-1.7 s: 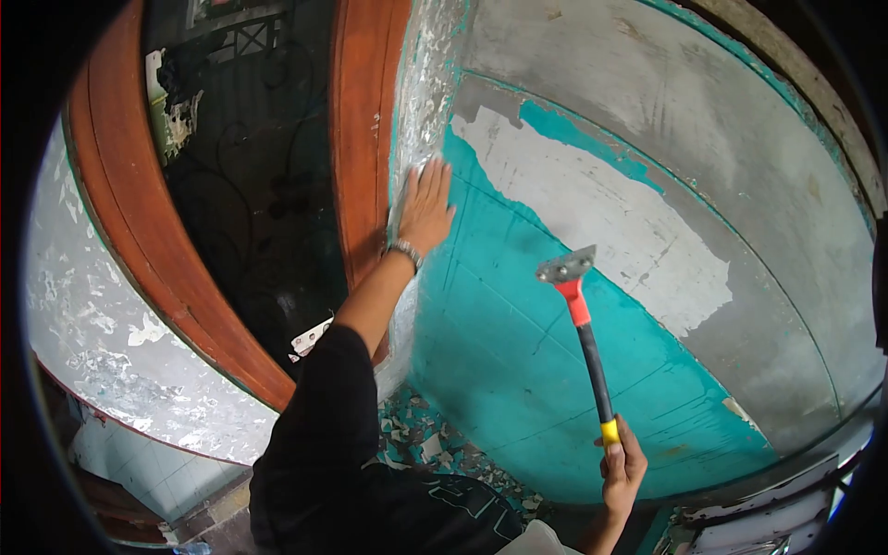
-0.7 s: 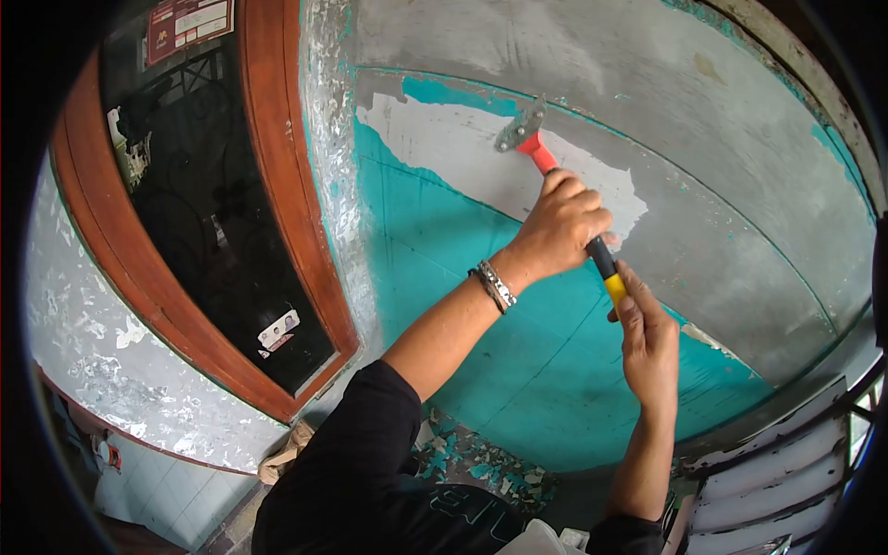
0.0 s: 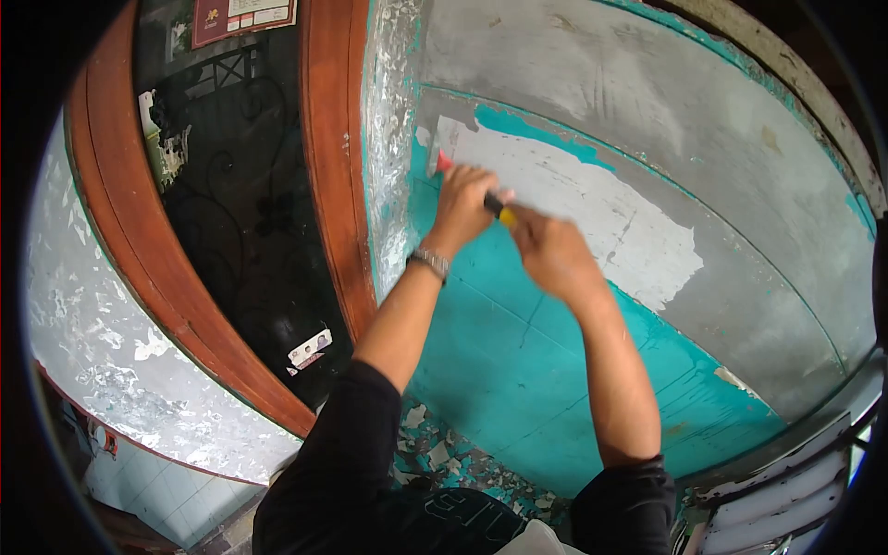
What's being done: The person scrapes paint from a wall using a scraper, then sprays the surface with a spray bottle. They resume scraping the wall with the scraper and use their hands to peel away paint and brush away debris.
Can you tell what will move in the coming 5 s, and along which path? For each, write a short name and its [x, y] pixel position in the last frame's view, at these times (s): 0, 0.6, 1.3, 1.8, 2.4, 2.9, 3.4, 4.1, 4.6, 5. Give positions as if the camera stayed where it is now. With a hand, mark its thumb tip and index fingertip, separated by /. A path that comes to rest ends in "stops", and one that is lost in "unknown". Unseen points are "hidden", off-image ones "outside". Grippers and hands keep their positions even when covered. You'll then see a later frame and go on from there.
long paint scraper with red, black and yellow handle: [475, 190] [605, 278] [553, 222] [573, 239] [552, 210] [528, 218] [503, 220] [453, 148] [479, 235] [583, 329]
left hand: [516, 195]/[494, 195] [584, 325]/[578, 264] [567, 249]/[542, 204] [575, 269]/[562, 219] [552, 244]/[543, 196] [531, 243]/[516, 198] [511, 232]/[493, 195] [466, 166]/[449, 134] [496, 262]/[473, 222] [600, 351]/[596, 340]
right hand: [524, 229]/[520, 207] [575, 380]/[596, 347] [554, 333]/[566, 295] [532, 346]/[558, 310] [502, 320]/[535, 280] [495, 317]/[524, 279] [485, 309]/[507, 270] [460, 282]/[489, 237] [529, 451]/[543, 423] [575, 418]/[608, 381]

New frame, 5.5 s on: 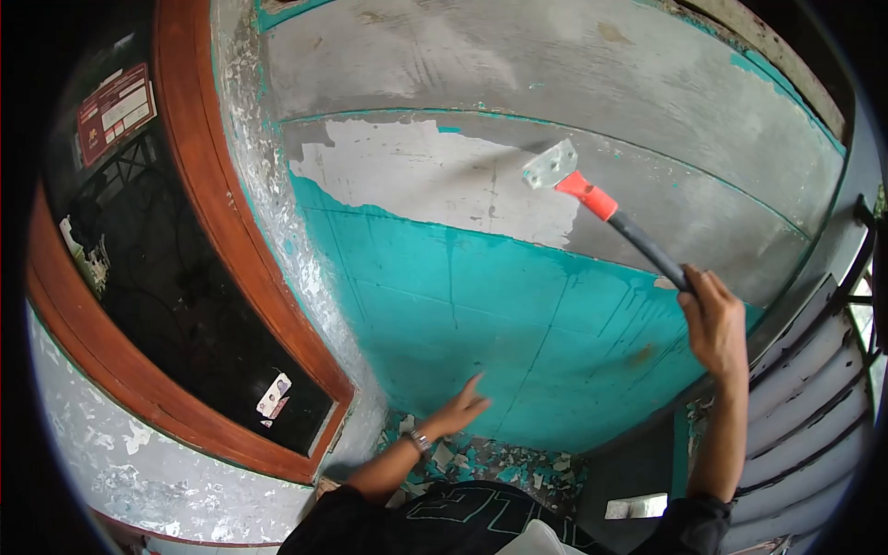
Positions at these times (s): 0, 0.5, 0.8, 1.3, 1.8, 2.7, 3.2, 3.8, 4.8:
long paint scraper with red, black and yellow handle: [629, 230] [661, 198] [670, 192] [669, 179] [658, 159] [644, 150] [670, 171] [633, 160] [653, 162]
left hand: [486, 405]/[476, 375] [389, 499]/[374, 494] [359, 512]/[345, 510] [351, 499]/[338, 497] [409, 495]/[399, 484] [416, 510]/[412, 509] [431, 537]/[411, 537] [432, 533]/[411, 532] [426, 534]/[405, 533]
right hand: [683, 293]/[686, 265] [723, 235]/[722, 215] [726, 229]/[728, 208] [723, 203]/[723, 186] [712, 194]/[721, 196] [696, 188]/[705, 203] [713, 207]/[718, 218] [685, 197]/[696, 197] [707, 181]/[724, 172]

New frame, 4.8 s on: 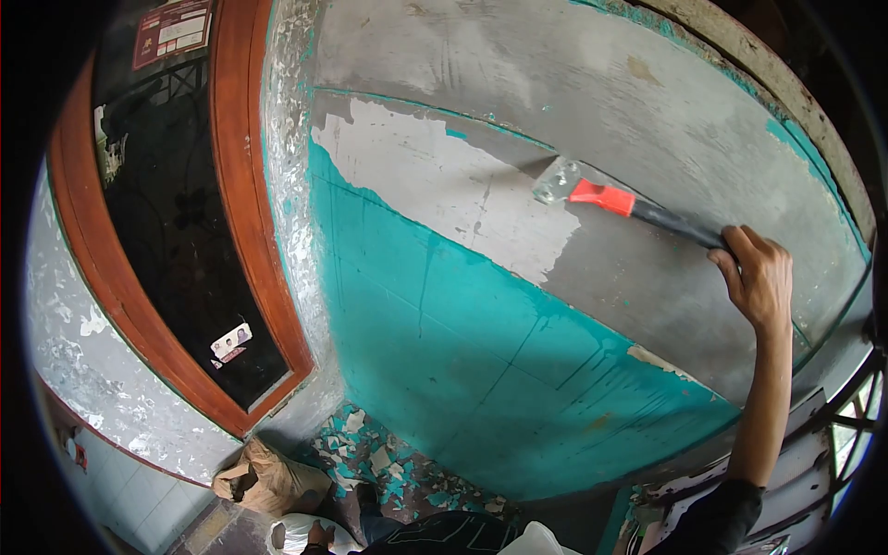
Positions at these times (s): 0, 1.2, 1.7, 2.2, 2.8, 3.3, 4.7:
long paint scraper with red, black and yellow handle: [655, 215] [645, 230] [609, 206] [601, 195] [562, 165] [550, 166] [558, 133]
left hand: [333, 526]/[314, 518] [342, 534]/[323, 526] [331, 527]/[312, 519] [344, 523]/[325, 513] [350, 497]/[334, 485] [327, 474]/[311, 461] [314, 479]/[297, 469]
right hand: [709, 248]/[732, 244] [667, 280]/[679, 293] [654, 262]/[671, 269] [638, 251]/[652, 264] [608, 213]/[628, 238] [603, 207]/[633, 224] [609, 152]/[644, 170]

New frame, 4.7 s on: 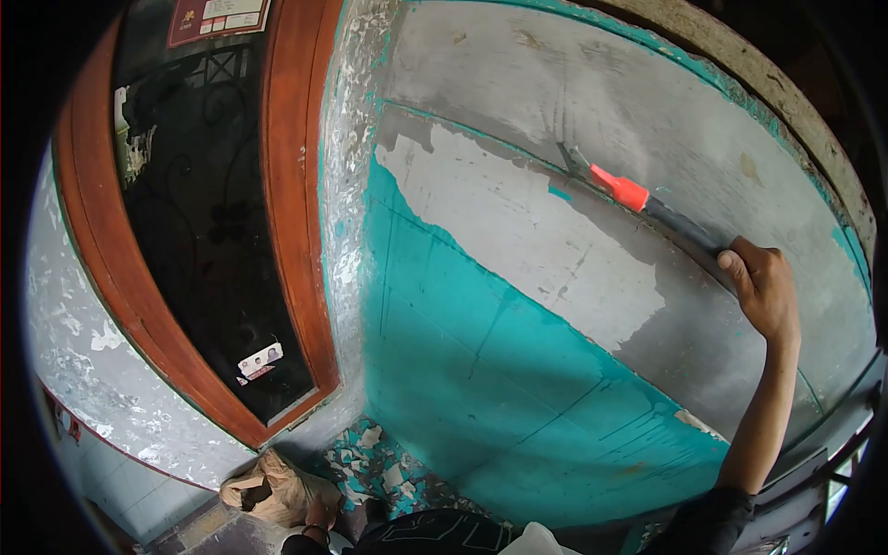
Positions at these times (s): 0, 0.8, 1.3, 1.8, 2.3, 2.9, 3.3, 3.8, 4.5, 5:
long paint scraper with red, black and yellow handle: [666, 216] [665, 219] [636, 213] [611, 211] [649, 295] [623, 305] [609, 315] [500, 347] [594, 455] [651, 410]
left hand: [335, 501]/[316, 489] [329, 493]/[310, 476] [329, 475]/[312, 459] [321, 489]/[301, 474] [372, 432]/[363, 412] [382, 422]/[376, 396] [351, 424]/[343, 400] [384, 371]/[379, 343] [586, 240]/[613, 200] [584, 258]/[603, 201]
right hand: [714, 252]/[733, 267] [720, 242]/[756, 243] [695, 242]/[730, 244] [666, 245]/[701, 254] [654, 363]/[641, 372] [618, 367]/[605, 380] [597, 368]/[584, 379] [513, 397]/[517, 401] [575, 491]/[569, 484] [626, 457]/[624, 436]

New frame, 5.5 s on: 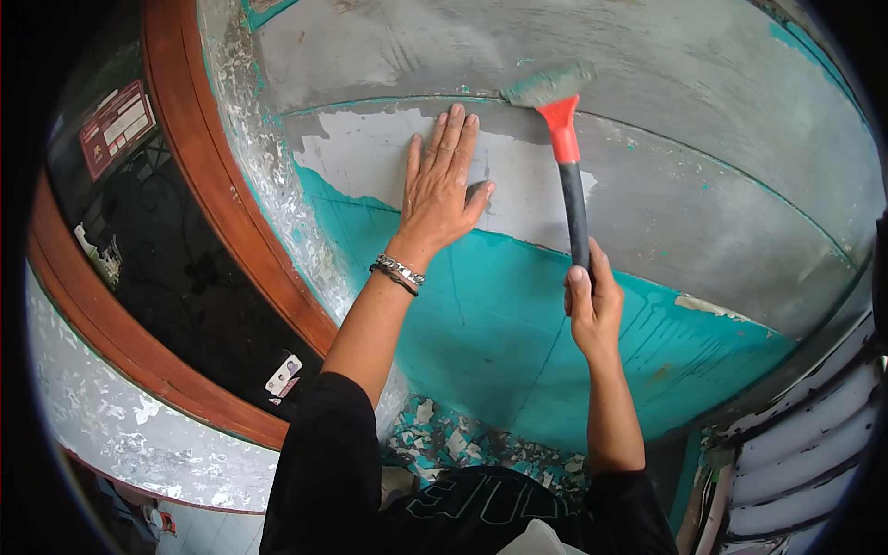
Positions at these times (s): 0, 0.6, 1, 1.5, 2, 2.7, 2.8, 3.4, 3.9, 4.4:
long paint scraper with red, black and yellow handle: [572, 185] [620, 220] [641, 197] [646, 190] [604, 178] [610, 193] [612, 192] [483, 153] [593, 187] [487, 151]
left hand: [488, 185]/[472, 117] [496, 194]/[492, 134] [380, 315]/[357, 278] [372, 489]/[349, 471] [380, 475]/[355, 461] [380, 487]/[356, 478] [381, 484]/[357, 474] [385, 483]/[362, 474] [385, 482]/[363, 471] [391, 472]/[366, 458]
right hand: [578, 269]/[584, 238] [618, 301]/[625, 270] [664, 283]/[677, 241] [669, 270]/[682, 232] [621, 254]/[628, 226] [625, 264]/[639, 229] [624, 262]/[639, 227] [514, 231]/[518, 188] [601, 262]/[619, 223] [524, 224]/[527, 181]

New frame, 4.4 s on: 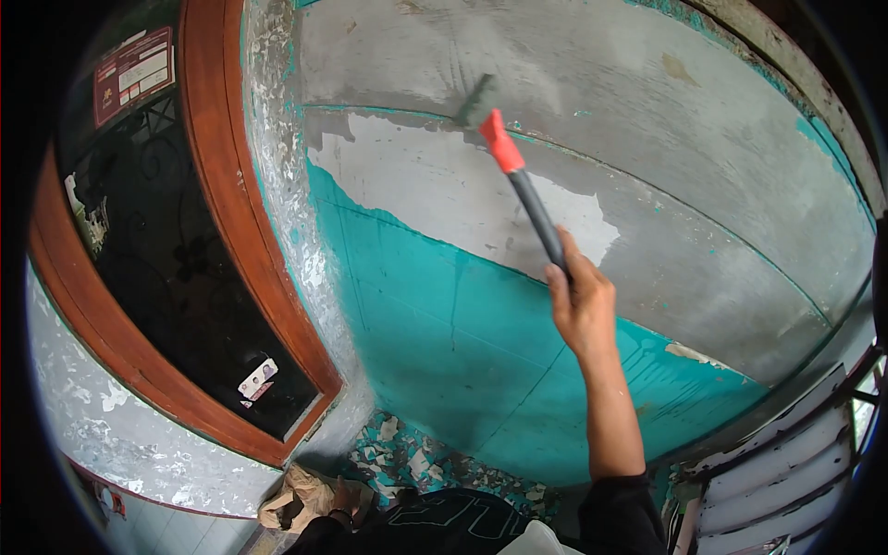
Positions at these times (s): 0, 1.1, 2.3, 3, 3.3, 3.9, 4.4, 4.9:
long paint scraper with red, black and yellow handle: [526, 190] [645, 194] [538, 167] [407, 124] [348, 117] [349, 108] [401, 116] [365, 116]
left hand: [359, 488]/[333, 472] [359, 481]/[334, 468] [354, 493]/[329, 484] [345, 495]/[321, 489] [339, 500]/[315, 496] [333, 507]/[310, 502] [322, 495]/[300, 488] [318, 486]/[296, 479]
right hand: [549, 266]/[559, 226] [727, 218]/[712, 180] [631, 194]/[605, 155] [488, 120]/[466, 99] [413, 105]/[396, 94] [412, 127]/[399, 103] [442, 155]/[446, 127] [411, 153]/[409, 125]

